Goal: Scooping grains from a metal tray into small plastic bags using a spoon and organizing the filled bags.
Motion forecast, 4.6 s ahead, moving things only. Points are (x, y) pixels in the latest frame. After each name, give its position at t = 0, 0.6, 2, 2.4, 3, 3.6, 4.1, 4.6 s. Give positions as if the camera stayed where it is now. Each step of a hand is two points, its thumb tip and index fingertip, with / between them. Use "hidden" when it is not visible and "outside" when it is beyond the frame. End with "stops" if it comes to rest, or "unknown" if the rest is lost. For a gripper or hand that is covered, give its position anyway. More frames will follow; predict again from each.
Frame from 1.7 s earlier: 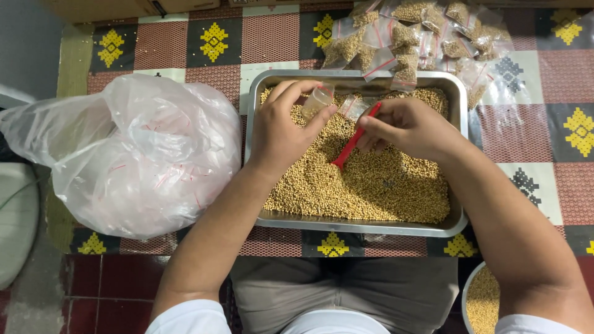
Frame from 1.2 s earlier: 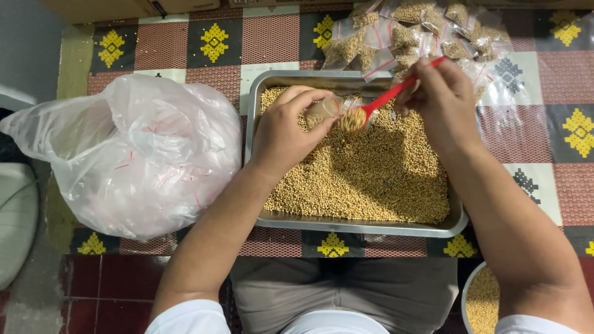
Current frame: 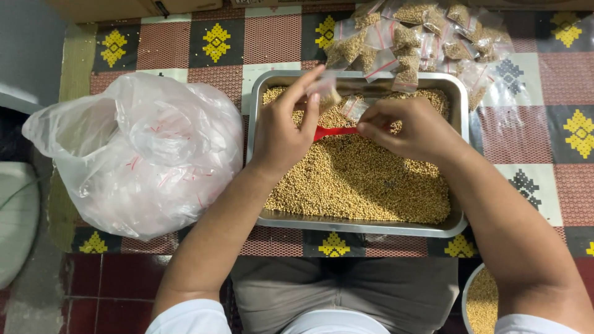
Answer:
small clear zip bag: (323, 95) (351, 122) (353, 116) (349, 128) (398, 7) stops
small clear zip bag: (354, 108) (354, 108) (354, 108) (354, 108) (354, 108) (362, 98) (359, 121) (350, 120)
left hand: (318, 93)/(322, 63) (341, 116)/(343, 107) (338, 115)/(335, 107) (341, 120)/(340, 113) (334, 105)/(323, 82) (335, 115)/(327, 85) (346, 121)/(352, 114) (341, 124)/(340, 117)
right hand: (365, 133)/(364, 129) (367, 121)/(369, 114) (368, 117)/(372, 112) (364, 136)/(357, 128) (369, 121)/(365, 114) (372, 108)/(375, 95) (359, 142)/(358, 125) (362, 132)/(366, 109)

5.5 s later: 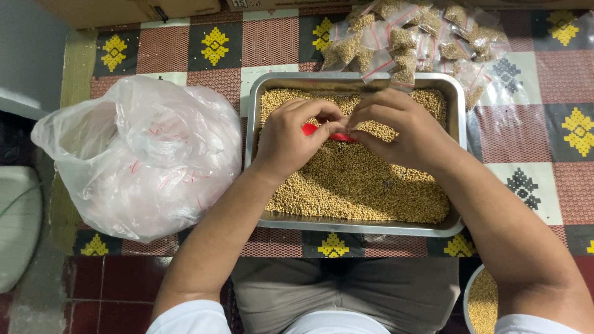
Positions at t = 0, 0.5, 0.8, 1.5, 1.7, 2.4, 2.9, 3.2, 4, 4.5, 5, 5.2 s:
red plastic spoon: (340, 136) (340, 136) (340, 136) (338, 138) (348, 123) (355, 148) (372, 113) (394, 83) (410, 81) (362, 129) (396, 79) (388, 97)
small clear zip bag: (342, 125) (334, 115) (330, 115) (313, 97) (312, 96) (318, 99) (321, 106) (323, 110) (328, 118) stops
left hand: (344, 129)/(339, 117) (346, 135)/(344, 100) (338, 127)/(339, 102) (333, 106)/(317, 83) (333, 106)/(315, 80) (336, 109)/(321, 84) (336, 114)/(328, 91) (332, 118)/(329, 96) (339, 128)/(332, 109) (336, 123)/(325, 100) stops
right hand: (354, 140)/(351, 126) (361, 137)/(344, 121) (357, 141)/(338, 120) (359, 137)/(359, 128) (363, 126)/(363, 117) (363, 138)/(362, 143) (389, 87)/(382, 95) (423, 60)/(412, 68) (432, 76)/(427, 74) (373, 108)/(369, 114) (423, 65)/(419, 71) (404, 96)/(408, 87)

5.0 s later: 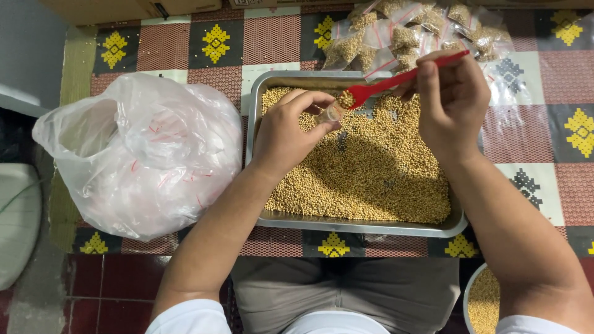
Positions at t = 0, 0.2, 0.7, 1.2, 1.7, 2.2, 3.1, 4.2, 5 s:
red plastic spoon: (399, 79) (391, 97) (377, 92) (352, 131) stops
small clear zip bag: (329, 114) (329, 113) (323, 97) (343, 113) (349, 128) (345, 131) (349, 129) (435, 14) (435, 14)
left hand: (338, 126)/(332, 103) (338, 122)/(331, 101) (331, 108)/(321, 80) (340, 117)/(350, 89) (345, 124)/(343, 120) (346, 135)/(346, 131) (347, 131)/(349, 125) (345, 119)/(341, 93) (156, 146)/(159, 150)
right hand: (427, 65)/(422, 71) (407, 96)/(412, 87) (394, 85)/(400, 78) (363, 122)/(366, 105) (366, 132)/(365, 120) (361, 139)/(360, 128) (363, 133)/(364, 121) (414, 78)/(429, 32) (398, 85)/(402, 79)

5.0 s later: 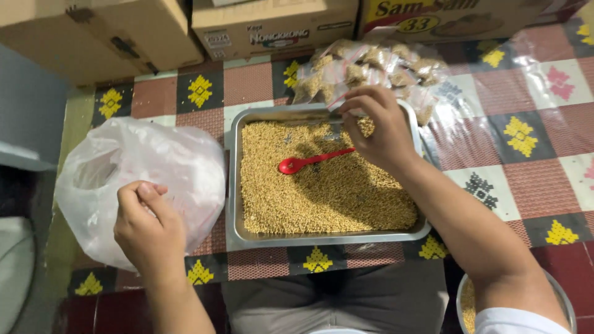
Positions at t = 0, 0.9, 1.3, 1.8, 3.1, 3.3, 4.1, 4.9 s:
small clear zip bag: hidden hidden (99, 216) (320, 128) (319, 142) (319, 141) (311, 145) (312, 144)
left hand: (144, 188)/(147, 191) (159, 204)/(144, 197) (95, 238)/(70, 228) (314, 137)/(311, 113) (321, 146)/(319, 135) (326, 146)/(323, 131) (318, 146)/(304, 133) (314, 139)/(312, 130)
right hand: (345, 120)/(345, 115) (342, 121)/(343, 114) (345, 119)/(346, 113) (353, 110)/(344, 108) (333, 136)/(335, 129) (332, 144)/(333, 133) (328, 157)/(322, 138) (329, 153)/(327, 143)

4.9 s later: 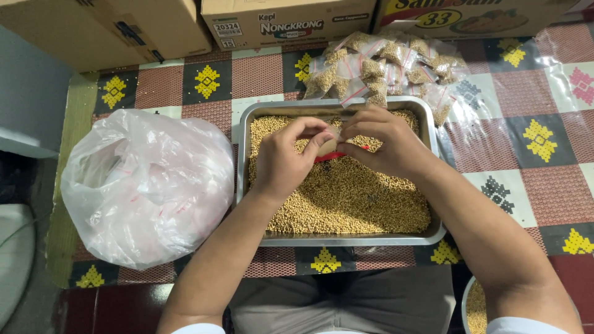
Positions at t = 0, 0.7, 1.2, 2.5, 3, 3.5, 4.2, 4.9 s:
red plastic spoon: (332, 155) (332, 155) (332, 155) hidden (323, 170) (326, 163) (352, 162) (372, 110)
small clear zip bag: (327, 141) (322, 137) (319, 135) (304, 119) (301, 121) (302, 122) (308, 125) (311, 131)
left hand: (330, 136)/(328, 126) (336, 147)/(330, 116) (333, 148)/(328, 116) (322, 124)/(306, 103) (322, 125)/(304, 103) (322, 128)/(304, 103) (326, 133)/(312, 108) (322, 139)/(314, 116)
right hand: (344, 151)/(343, 140) (349, 151)/(328, 127) (354, 154)/(328, 125) (351, 142)/(349, 134) (347, 168)/(338, 162) (349, 143)/(342, 144) (355, 135)/(353, 142) (400, 84)/(394, 86)

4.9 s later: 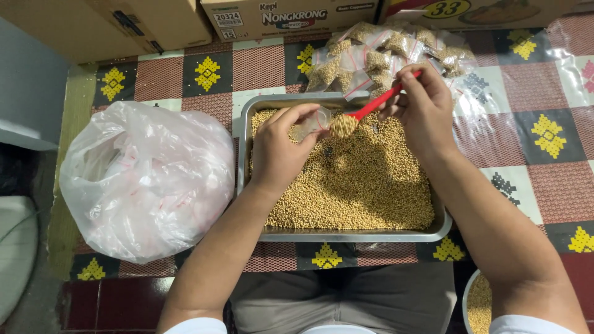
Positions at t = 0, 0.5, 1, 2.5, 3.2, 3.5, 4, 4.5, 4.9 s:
red plastic spoon: (376, 103) (364, 103) (370, 104) (342, 154) (377, 108) (379, 97) (379, 102) (349, 120) (330, 146)
left hand: (325, 132)/(317, 109) (332, 139)/(322, 112) (330, 139)/(321, 114) (329, 131)/(316, 110) (330, 136)/(322, 118) (332, 143)/(323, 116) (330, 143)/(323, 117) (325, 123)/(316, 105) (313, 115)/(320, 94)
right hand: (406, 75)/(399, 78) (388, 92)/(381, 88) (403, 90)/(393, 90) (351, 130)/(350, 145) (406, 74)/(395, 88) (416, 73)/(401, 83) (414, 86)/(400, 91) (370, 106)/(364, 108) (343, 142)/(340, 135)

